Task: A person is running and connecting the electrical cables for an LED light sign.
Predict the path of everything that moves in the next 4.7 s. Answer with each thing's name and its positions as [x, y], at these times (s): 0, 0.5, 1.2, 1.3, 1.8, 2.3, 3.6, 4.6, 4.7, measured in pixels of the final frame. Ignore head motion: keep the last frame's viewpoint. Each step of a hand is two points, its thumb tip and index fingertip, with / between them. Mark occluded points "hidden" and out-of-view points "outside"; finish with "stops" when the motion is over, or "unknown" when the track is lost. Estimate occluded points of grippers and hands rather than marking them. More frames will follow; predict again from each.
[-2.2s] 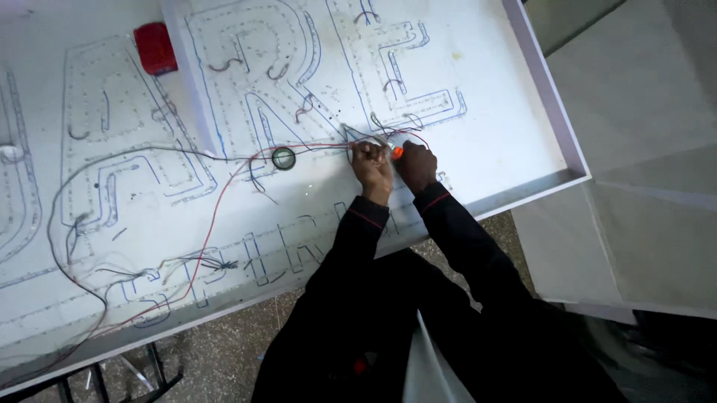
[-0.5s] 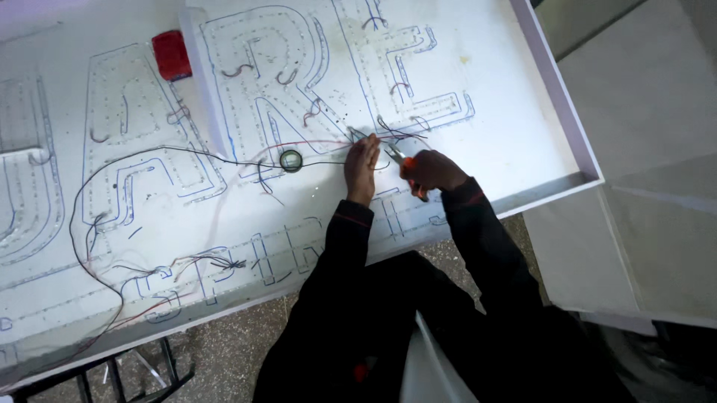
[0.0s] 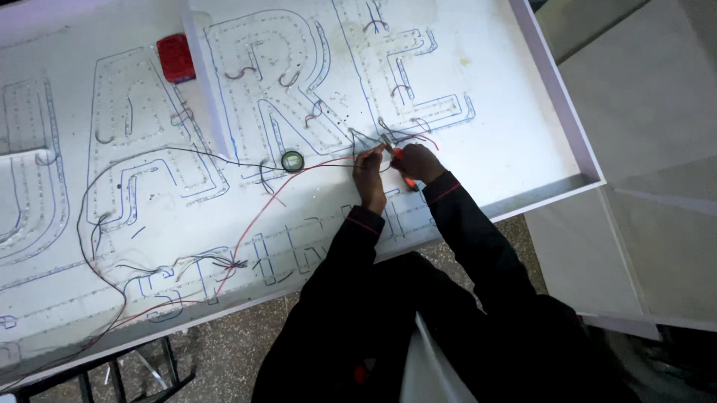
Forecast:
orange-handled pliers: [399, 157] [392, 155] [394, 157] [393, 156] [399, 142] [401, 148] [446, 152] stops
long red wire: [258, 215] [257, 213] [234, 202] [224, 194] [236, 183] [236, 190] [228, 176] [247, 205] [251, 196]
long black wire: [114, 165] [115, 159] [111, 165] [110, 166] [113, 159] [117, 165] [105, 165] [77, 153] [98, 156]
left hand: [380, 151]/[373, 150] [350, 151]/[360, 140] [352, 151]/[361, 141] [350, 150]/[361, 138] [353, 144]/[366, 132] [357, 141]/[372, 132] [353, 139]/[360, 138] [355, 147]/[349, 145] [351, 146]/[347, 144]
right hand: [394, 167]/[403, 162] [379, 170]/[399, 165] [387, 172]/[405, 164] [390, 171]/[405, 163] [408, 148]/[413, 150] [410, 149]/[414, 151] [416, 130]/[416, 122] [377, 148]/[379, 147] [376, 146]/[378, 146]

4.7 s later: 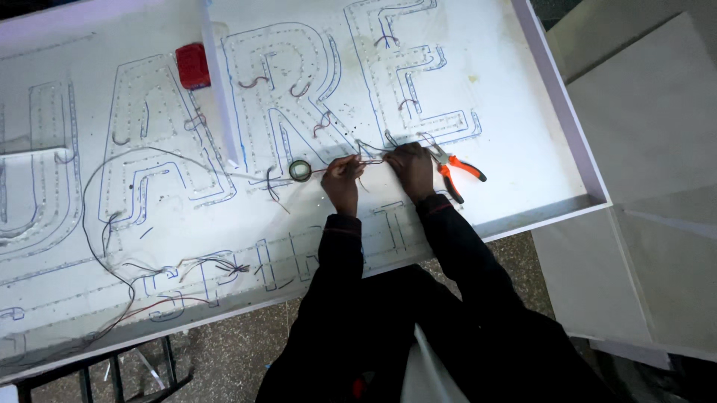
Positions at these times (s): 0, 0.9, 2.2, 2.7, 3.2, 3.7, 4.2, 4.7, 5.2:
long red wire: [258, 201] [231, 179] [229, 191] [234, 198] stops
long black wire: [114, 158] [109, 155] [109, 158] [109, 163] [104, 160] [91, 149] [97, 162] [98, 165] [97, 156]
left hand: [359, 156]/[354, 155] [375, 155]/[372, 149] [377, 158]/[373, 150] [381, 160]/[374, 152] [380, 161]/[373, 153] [376, 158]/[374, 156] [374, 159]/[373, 156] [382, 158]/[378, 152] [383, 159]/[381, 158]

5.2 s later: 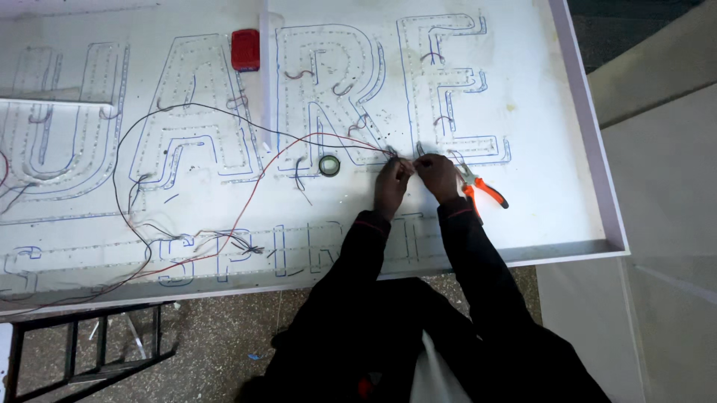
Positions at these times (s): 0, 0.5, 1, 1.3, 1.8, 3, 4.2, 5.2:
long black wire: [146, 116] [148, 123] [147, 128] [149, 117] [147, 118] [154, 122] [161, 127] [155, 120]
right hand: [415, 162]/[416, 162] [412, 181]/[420, 176] [418, 166]/[418, 167] [419, 163]/[417, 166] [413, 175]/[415, 176] [415, 175]/[415, 165] [420, 167]/[417, 167] [414, 173]/[425, 160]

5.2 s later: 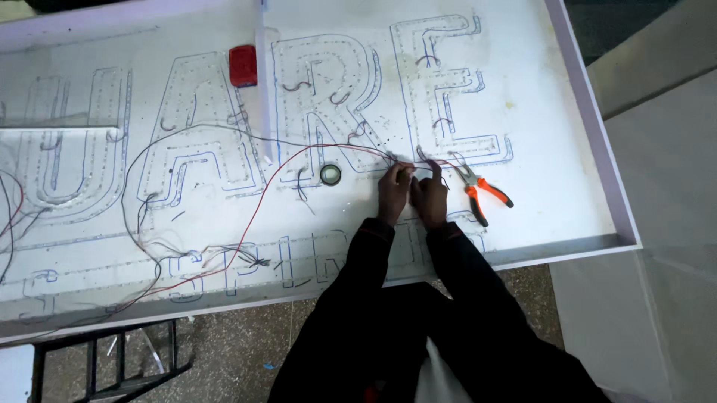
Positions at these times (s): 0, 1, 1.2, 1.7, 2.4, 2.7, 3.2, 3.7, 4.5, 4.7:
left hand: [410, 165]/[413, 168] [410, 167]/[412, 169] [410, 165]/[409, 166] [410, 164]/[409, 165] [415, 171]/[411, 170] [412, 168]/[411, 169] [412, 168]/[410, 170] [412, 168]/[410, 171] [396, 178]/[390, 178] [393, 175]/[389, 176]
right hand: [414, 177]/[425, 163] [414, 168]/[415, 167] [395, 184]/[396, 190] [415, 175]/[416, 162] [420, 169]/[417, 169] [424, 172]/[423, 168] [415, 176]/[417, 170] [418, 171]/[417, 168] [418, 174]/[414, 174] [418, 175]/[414, 174]

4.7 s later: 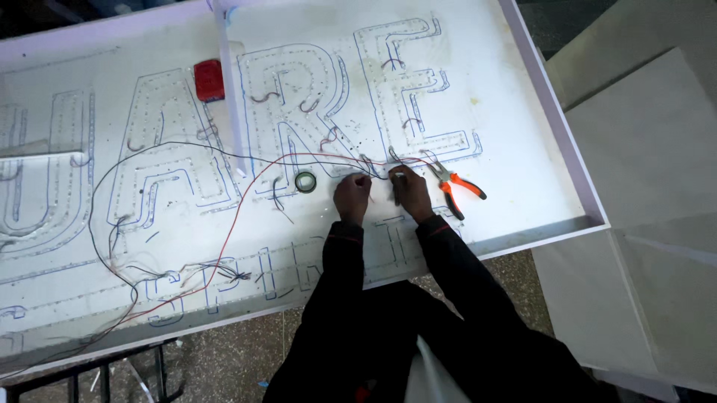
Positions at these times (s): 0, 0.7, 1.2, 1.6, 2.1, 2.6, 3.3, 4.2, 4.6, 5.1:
long red wire: [244, 195] [241, 197] [244, 195] [244, 196] [241, 195] [250, 213] [234, 202] [237, 212] [243, 208] [235, 208]
left hand: [370, 177]/[367, 178] [355, 173]/[351, 174] [348, 173]/[357, 179] [350, 177]/[360, 194] [375, 164]/[373, 183] [388, 173]/[389, 171] stops
right hand: [394, 175]/[390, 174] [360, 174]/[372, 179] [376, 164]/[377, 162] [381, 170]/[381, 170] [389, 179]/[387, 176] [395, 177]/[398, 176] [391, 172]/[394, 169] [388, 166]/[394, 167] [381, 161]/[385, 160] [389, 149]/[392, 149]

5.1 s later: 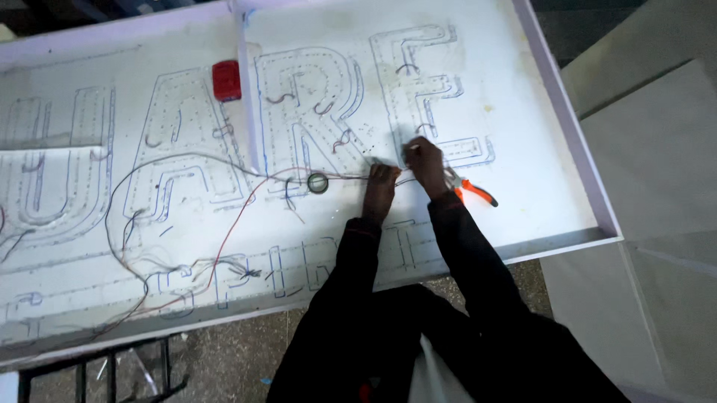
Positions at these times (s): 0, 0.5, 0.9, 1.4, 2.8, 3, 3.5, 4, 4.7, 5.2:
right hand: [401, 152]/[404, 152] [404, 179]/[402, 177] [406, 167]/[405, 167] [405, 164]/[405, 163] [404, 167]/[405, 169] [403, 170]/[406, 171] [411, 167]/[410, 167] [403, 179]/[404, 181] [404, 168]/[405, 169] [399, 180]/[401, 182]

